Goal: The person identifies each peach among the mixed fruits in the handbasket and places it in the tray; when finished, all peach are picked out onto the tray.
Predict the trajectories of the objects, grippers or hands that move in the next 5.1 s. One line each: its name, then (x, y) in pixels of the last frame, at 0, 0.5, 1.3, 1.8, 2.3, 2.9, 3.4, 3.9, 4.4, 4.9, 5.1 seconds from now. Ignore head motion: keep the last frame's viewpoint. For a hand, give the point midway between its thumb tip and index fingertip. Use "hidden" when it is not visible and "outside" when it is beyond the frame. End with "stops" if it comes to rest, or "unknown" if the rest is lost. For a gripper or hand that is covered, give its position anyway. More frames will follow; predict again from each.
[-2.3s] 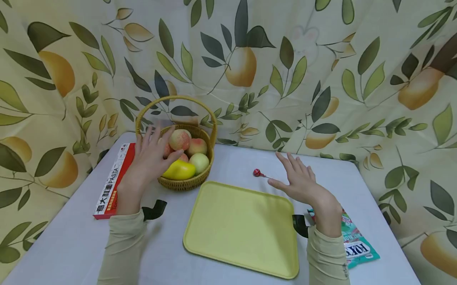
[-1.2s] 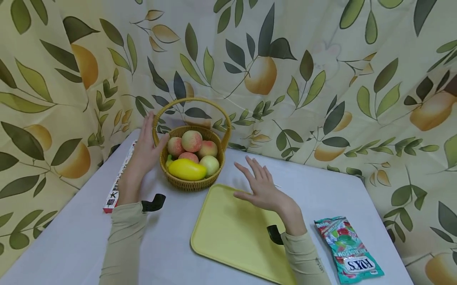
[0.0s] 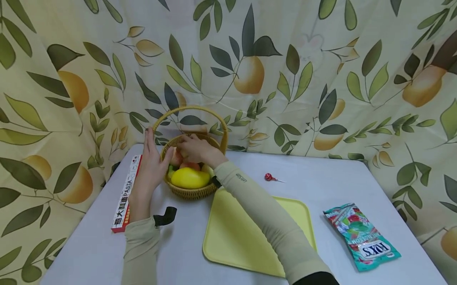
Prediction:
pink and cream peach: (187, 149) (195, 153) (242, 173) (246, 183) (248, 185) (241, 188) (235, 198) (233, 201) stops
right hand: (187, 155) (198, 157) (243, 173) (251, 184) (252, 187) (245, 189) (239, 198) (237, 200) (236, 201) (238, 191) (237, 188)

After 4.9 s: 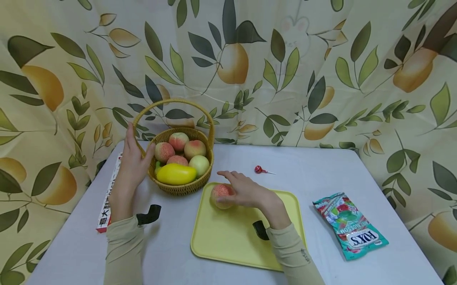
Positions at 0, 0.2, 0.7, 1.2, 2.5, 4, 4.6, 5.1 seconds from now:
yellowish peach with pink tip: (195, 150) (195, 150) (195, 150) (195, 150) (195, 148) (195, 148) (243, 173) (258, 183)
right hand: (225, 186) (224, 183) (221, 172) (200, 158) (189, 145) (199, 150) (244, 172) (255, 179)

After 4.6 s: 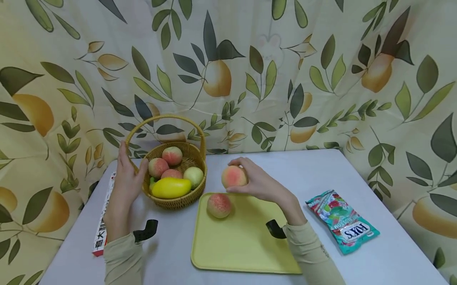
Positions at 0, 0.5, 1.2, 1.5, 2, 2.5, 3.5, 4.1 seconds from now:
yellowish peach with pink tip: (234, 178) (249, 187) (245, 199) (245, 200) (246, 203) stops
right hand: (236, 177) (246, 183) (249, 199) (249, 202) (250, 203) (247, 201) (244, 180) (216, 181)

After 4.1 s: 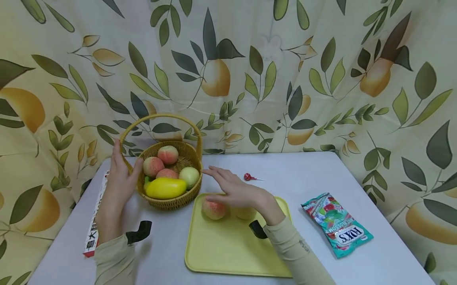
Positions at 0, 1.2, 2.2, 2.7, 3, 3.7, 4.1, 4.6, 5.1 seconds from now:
pink and cream peach: (168, 155) (169, 156) (184, 155) (238, 175) (270, 181) (274, 198) (272, 202) stops
right hand: (213, 183) (177, 154) (188, 157) (236, 180) (267, 184) (275, 203) (273, 207) stops

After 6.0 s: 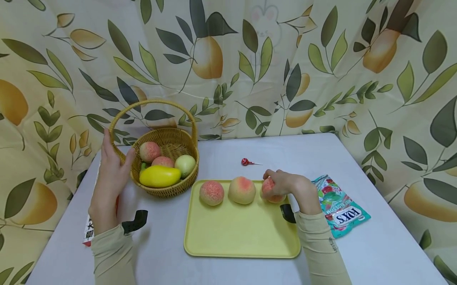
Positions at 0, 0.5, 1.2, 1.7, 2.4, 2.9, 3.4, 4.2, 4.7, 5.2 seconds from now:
pink and cream peach: (149, 152) (149, 152) (149, 152) (149, 152) (158, 147) (167, 151) (176, 147) (202, 194) (213, 200) (213, 226)
right hand: (272, 189) (263, 175) (206, 181) (162, 160) (160, 144) (166, 146) (181, 148) (199, 195) (216, 207) (215, 234)

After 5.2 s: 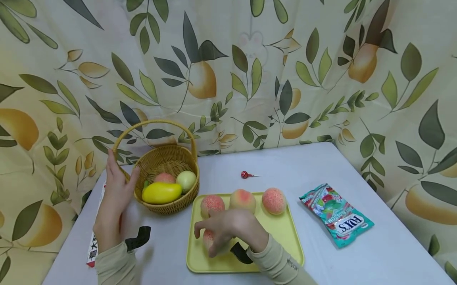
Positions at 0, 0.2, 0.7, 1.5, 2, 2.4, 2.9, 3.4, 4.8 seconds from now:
pink and cream peach: (164, 179) (164, 179) (164, 179) (164, 179) (164, 179) (164, 179) (164, 179) (161, 177) (167, 164)
right hand: (214, 247) (214, 250) (211, 249) (210, 250) (207, 247) (187, 232) (164, 179) (159, 178) (170, 165)

